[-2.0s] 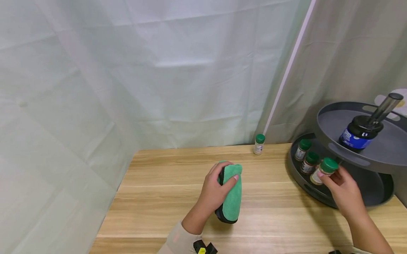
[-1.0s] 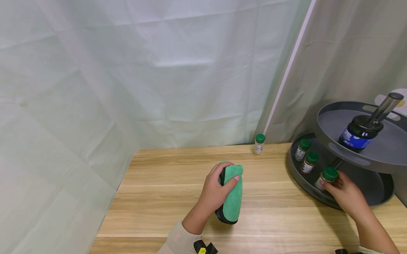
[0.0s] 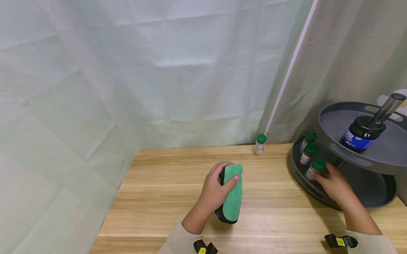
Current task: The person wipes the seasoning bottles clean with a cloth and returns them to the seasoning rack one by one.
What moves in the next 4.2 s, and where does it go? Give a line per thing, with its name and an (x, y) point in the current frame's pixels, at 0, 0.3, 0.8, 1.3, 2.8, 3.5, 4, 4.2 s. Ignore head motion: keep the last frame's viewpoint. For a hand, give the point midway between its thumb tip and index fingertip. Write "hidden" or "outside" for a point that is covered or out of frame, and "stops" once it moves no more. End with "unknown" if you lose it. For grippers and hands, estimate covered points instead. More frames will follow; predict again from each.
green-capped seasoning bottle: (315, 169) (312, 165) (309, 161) stops
right hand: (308, 168) (305, 164) (303, 159) (307, 157) (266, 151) (256, 144) (252, 144) (252, 144)

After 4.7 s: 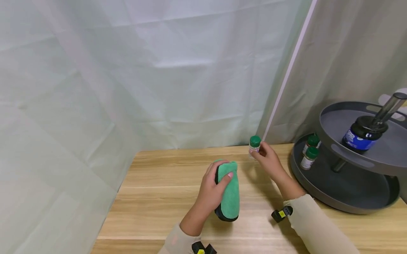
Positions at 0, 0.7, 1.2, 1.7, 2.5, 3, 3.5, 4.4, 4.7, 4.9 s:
green and black cleaning cloth: (228, 191) (227, 189) (227, 190) (225, 191) (222, 192) stops
green-capped seasoning bottle: (254, 147) (249, 164) (246, 168) (246, 168) (246, 172) (244, 177) (244, 178) (246, 173) (247, 170) (248, 170)
right hand: (244, 147) (238, 166) (234, 170) (233, 169) (232, 171) (230, 176) (230, 177) (232, 173) (234, 170) (235, 169)

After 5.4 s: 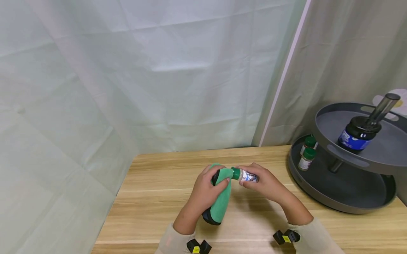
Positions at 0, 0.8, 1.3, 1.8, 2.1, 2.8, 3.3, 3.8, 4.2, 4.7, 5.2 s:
green and black cleaning cloth: (220, 195) (219, 193) (220, 195) (220, 194) (220, 193) (224, 192) (226, 195) (233, 203) (233, 204) (230, 197) (229, 196)
green-capped seasoning bottle: (245, 176) (244, 177) (246, 174) (244, 177) (244, 179) (241, 175) (241, 176) (250, 169) (249, 169) (243, 174) (242, 179)
left hand: (222, 174) (220, 172) (222, 175) (223, 175) (222, 174) (218, 167) (225, 171) (236, 180) (237, 181) (225, 170) (225, 170)
right hand: (231, 176) (230, 177) (232, 174) (230, 177) (230, 178) (229, 176) (230, 170) (240, 162) (244, 160) (235, 165) (231, 169)

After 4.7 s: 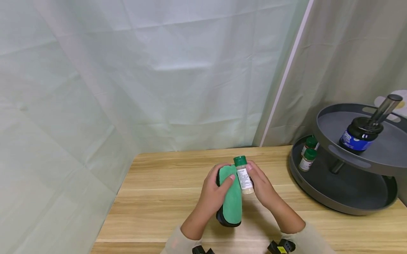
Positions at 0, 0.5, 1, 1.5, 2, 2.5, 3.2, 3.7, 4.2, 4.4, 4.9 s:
green and black cleaning cloth: (231, 196) (230, 195) (235, 201) (234, 200) (228, 194) (232, 199) (234, 203) (230, 197) (230, 197) (232, 199) (236, 206)
green-capped seasoning bottle: (244, 174) (243, 179) (250, 172) (249, 172) (241, 179) (246, 175) (252, 171) (244, 176) (245, 178) (247, 176) (255, 170)
left hand: (226, 170) (226, 170) (235, 176) (233, 175) (224, 169) (232, 174) (237, 180) (228, 171) (229, 172) (232, 175) (240, 185)
right hand: (236, 165) (232, 169) (242, 162) (243, 161) (232, 168) (239, 163) (247, 159) (237, 164) (236, 165) (239, 164) (250, 158)

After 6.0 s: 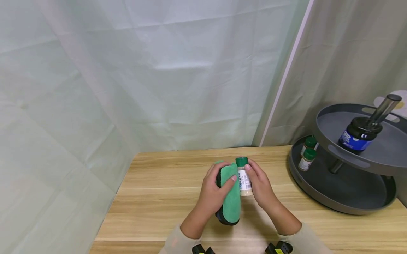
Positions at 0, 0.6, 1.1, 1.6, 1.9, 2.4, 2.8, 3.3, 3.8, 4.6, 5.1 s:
green and black cleaning cloth: (230, 195) (233, 202) (229, 196) (230, 195) (233, 201) (232, 199) (227, 192) (232, 198) (233, 203) (228, 192) (235, 203)
green-capped seasoning bottle: (244, 176) (253, 170) (244, 175) (245, 176) (251, 172) (248, 174) (241, 179) (248, 175) (254, 171) (242, 181) (254, 172)
left hand: (228, 170) (237, 181) (229, 171) (230, 172) (236, 179) (233, 176) (225, 168) (234, 176) (238, 181) (225, 168) (239, 180)
right hand: (236, 163) (249, 158) (238, 162) (236, 163) (244, 160) (244, 160) (234, 166) (241, 162) (250, 159) (232, 168) (244, 160)

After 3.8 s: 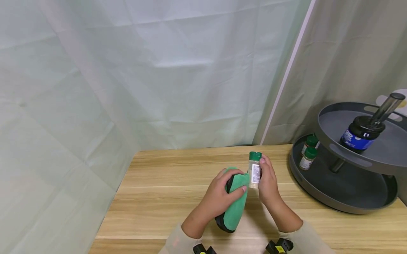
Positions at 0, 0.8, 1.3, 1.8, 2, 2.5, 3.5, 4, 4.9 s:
green and black cleaning cloth: (234, 202) (228, 191) (236, 202) (236, 204) (237, 205) (239, 207) (239, 206) (237, 204) (237, 203)
green-capped seasoning bottle: (254, 170) (243, 180) (254, 171) (261, 168) (263, 167) (264, 167) (263, 165) (263, 164) (261, 163)
left hand: (239, 180) (226, 167) (239, 180) (241, 182) (242, 184) (245, 186) (242, 182) stops
right hand: (251, 158) (233, 167) (245, 159) (256, 154) (258, 153) stops

